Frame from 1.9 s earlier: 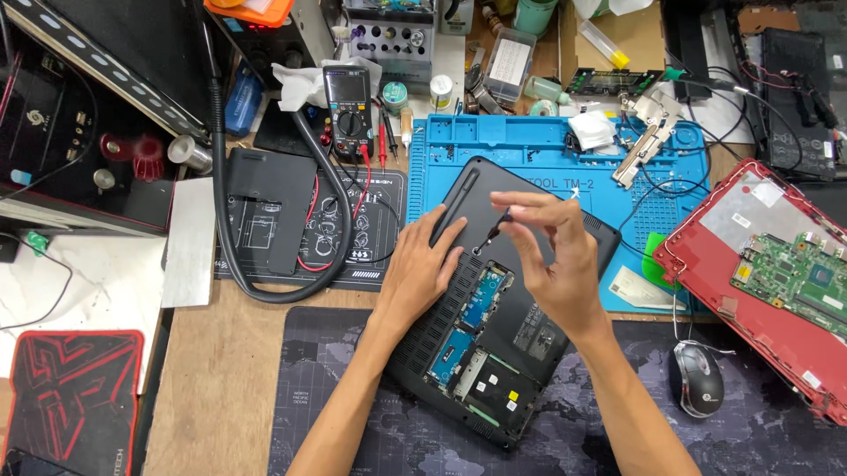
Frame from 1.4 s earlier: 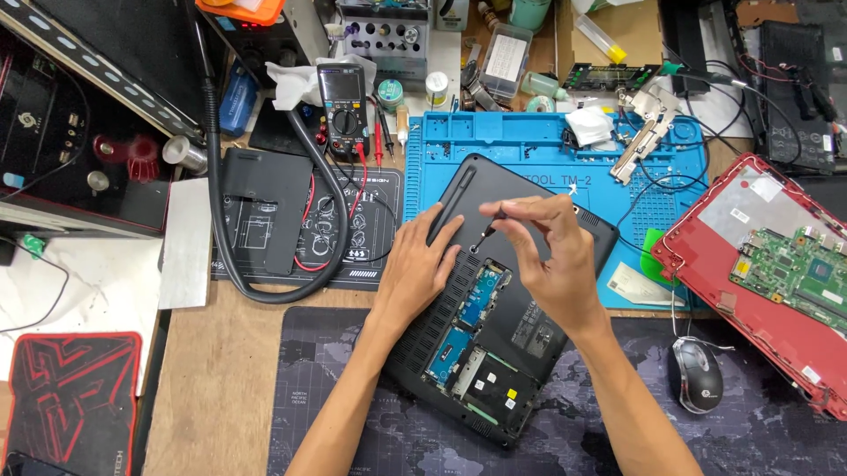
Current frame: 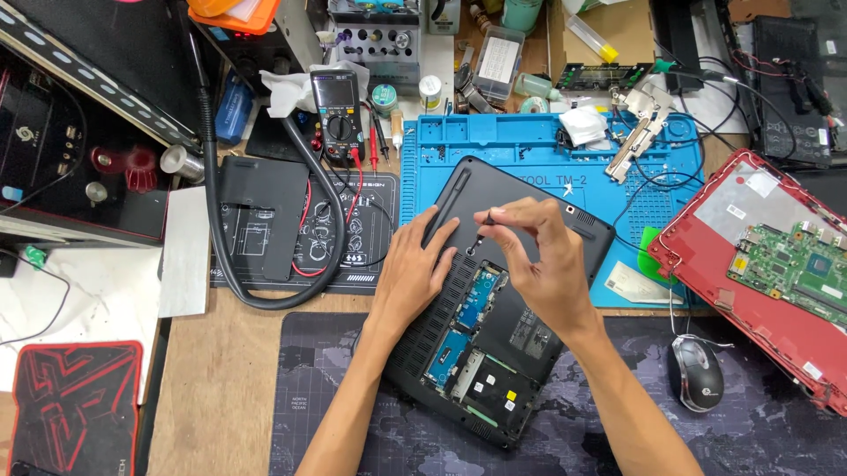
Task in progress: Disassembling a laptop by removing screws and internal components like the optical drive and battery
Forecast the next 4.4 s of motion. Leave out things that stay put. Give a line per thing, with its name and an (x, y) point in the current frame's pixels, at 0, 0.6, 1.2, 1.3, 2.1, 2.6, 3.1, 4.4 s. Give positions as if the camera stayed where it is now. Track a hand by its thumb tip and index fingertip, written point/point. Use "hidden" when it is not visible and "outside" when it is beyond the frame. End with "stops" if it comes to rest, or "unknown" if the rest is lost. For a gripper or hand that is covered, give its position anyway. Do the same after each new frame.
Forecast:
black laptop: (488, 301) (488, 301) (488, 301) (488, 301) (494, 305) (488, 305) (498, 310) (502, 284)
black screwdriver with blue cap: (482, 231) (477, 228) (476, 226) (473, 228) (560, 300) (562, 329) (575, 289) (545, 201)
left hand: (454, 249)/(457, 221) (455, 248)/(457, 221) (455, 249)/(457, 222) (456, 249)/(458, 222) (452, 248)/(449, 220) (454, 246)/(456, 230) (433, 272)/(445, 268) (457, 367)/(453, 327)
right hand: (489, 227)/(495, 216) (478, 232)/(485, 214) (478, 233)/(487, 201) (471, 233)/(472, 211) (597, 266)/(579, 274) (602, 301)/(591, 307) (602, 250)/(593, 254) (555, 157)/(539, 165)

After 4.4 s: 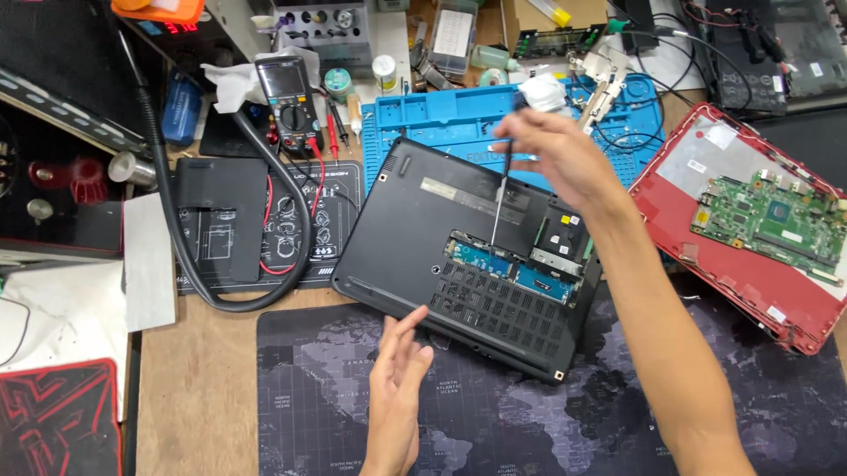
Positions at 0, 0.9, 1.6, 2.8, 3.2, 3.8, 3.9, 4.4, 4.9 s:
black screwdriver with blue cap: (506, 172) (545, 217) (545, 214) (549, 216) (545, 217) (544, 208) (542, 208) (547, 209) (551, 208)
left hand: (430, 346)/(425, 308) (484, 146)/(484, 141) (480, 128)/(481, 132) (476, 139)/(480, 121) (457, 136)/(458, 134) (449, 208)/(450, 202) stops
right hand: (510, 126)/(497, 135) (575, 207)/(579, 196) (573, 205)/(575, 197) (575, 206)/(578, 198) (577, 204)/(579, 197) (582, 209)/(589, 200) (582, 209)/(588, 200) (587, 208)/(592, 199) (593, 208)/(598, 197)

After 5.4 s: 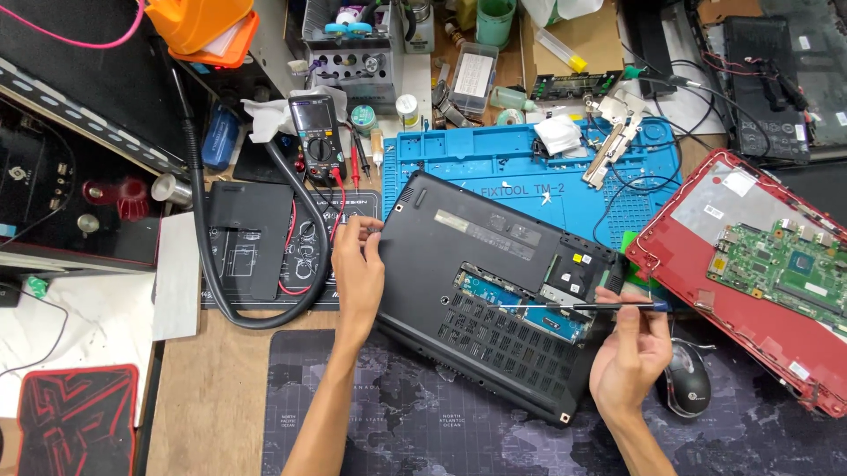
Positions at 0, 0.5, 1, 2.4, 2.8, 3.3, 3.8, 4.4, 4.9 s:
black laptop: (487, 295) (488, 294) (458, 293) stops
black screwdriver with blue cap: (586, 307) (584, 311) (555, 297) (535, 255) (536, 257) (533, 256) (638, 244) (679, 227) (665, 220)
left hand: (371, 236)/(382, 229) (377, 239)/(394, 230) (367, 248)/(377, 247) (442, 252)/(448, 251) (444, 253)/(450, 251) (445, 255)/(450, 251) (456, 255)/(465, 240) (588, 279)/(581, 237) (588, 279)/(581, 237)
right hand: (630, 306)/(628, 296) (630, 311)/(627, 302) (602, 290)/(598, 283) (578, 257)/(576, 248) (580, 257)/(578, 248) (567, 256)/(574, 246) (665, 246)/(730, 241) (681, 227)/(730, 210) (661, 222)/(706, 201)

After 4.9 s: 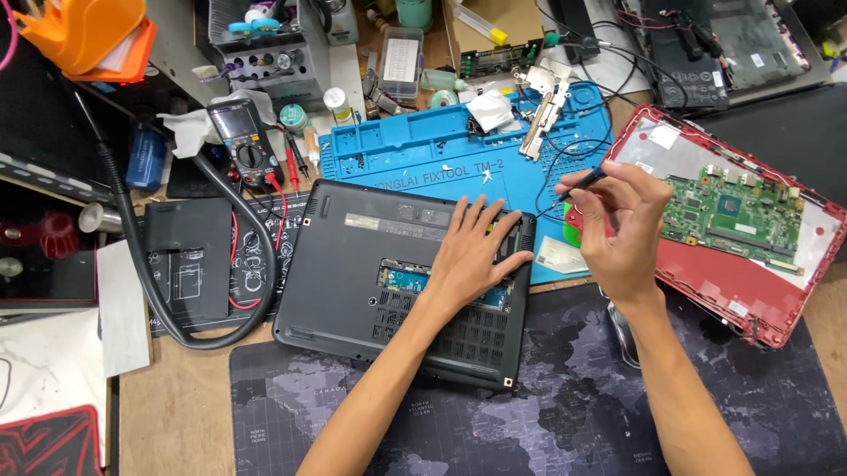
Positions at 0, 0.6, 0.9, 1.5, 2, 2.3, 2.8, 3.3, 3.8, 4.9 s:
black screwdriver with blue cap: (580, 185) (570, 182) (574, 188) (570, 189) (562, 186) (562, 188) (560, 185) (563, 192) (562, 191) (540, 186)
left hand: (530, 252)/(519, 212) (528, 252)/(518, 213) (529, 255)/(516, 213) (528, 255)/(516, 214) (527, 255)/(515, 214) (527, 255)/(515, 214) (527, 255)/(515, 214) (527, 256)/(515, 214) (527, 256)/(515, 214) (402, 257)/(387, 211)
right hand: (578, 188)/(613, 162) (567, 179)/(601, 160) (562, 185)/(610, 166) (573, 180)/(607, 172) (570, 179)/(595, 169) (570, 180)/(597, 170) (572, 179)/(591, 171) (564, 184)/(596, 174) (566, 187)/(591, 176) (532, 198)/(555, 160)

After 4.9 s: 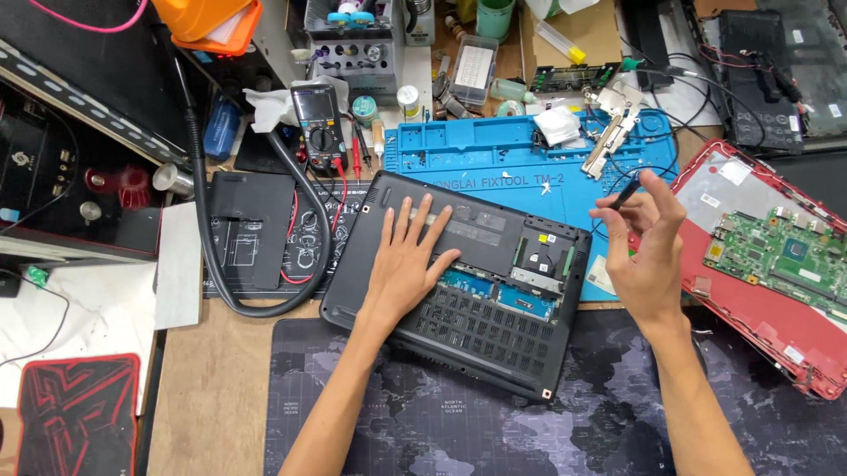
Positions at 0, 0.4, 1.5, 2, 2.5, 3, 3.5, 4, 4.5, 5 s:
black screwdriver with blue cap: (621, 200) (620, 219) (572, 238) (572, 238) (574, 238) (573, 238) (559, 252) (525, 228) (533, 225) (568, 281)
left hand: (458, 253)/(450, 207) (460, 252)/(450, 208) (483, 188)/(479, 177) (493, 159)/(500, 146) (494, 157)/(497, 148) (490, 147)/(492, 150) (409, 284)/(415, 296) (367, 348)/(379, 360) (351, 341)/(360, 354) (358, 260)/(369, 273)
right hand: (608, 211)/(643, 176) (611, 218)/(608, 204) (569, 233)/(564, 221) (568, 237)/(563, 224) (568, 235)/(563, 225) (570, 236)/(564, 227) (559, 239)/(549, 257) (518, 222)/(521, 231) (527, 216)/(537, 239) (564, 275)/(560, 298)

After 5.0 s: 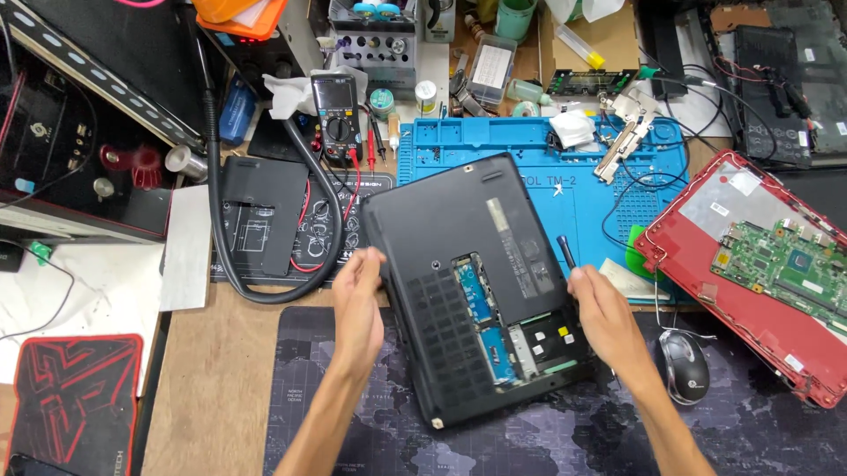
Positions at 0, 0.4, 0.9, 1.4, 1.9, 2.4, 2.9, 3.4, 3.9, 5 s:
black laptop: (476, 290) (483, 277) stops
black screwdriver with blue cap: (580, 280) (566, 285) (548, 228) (460, 222) (442, 228) (433, 227) (401, 223) (390, 218) (404, 202) (407, 111)
left hand: (374, 249)/(383, 263) (400, 203)/(406, 216) (375, 234)/(381, 235) (374, 252)/(366, 251) (375, 252)/(367, 246) (349, 256)/(363, 230) (381, 251)/(385, 228) (381, 251)/(385, 226) (372, 248)/(383, 229) (391, 170)/(398, 153)
right hand: (576, 275)/(571, 297) (572, 282)/(564, 304) (546, 230)/(536, 222) (473, 219)/(483, 206) (449, 229)/(458, 218) (438, 228)/(460, 193) (414, 224)/(426, 198) (399, 217)/(407, 196) (411, 199)/(427, 165) (409, 106)/(424, 69)

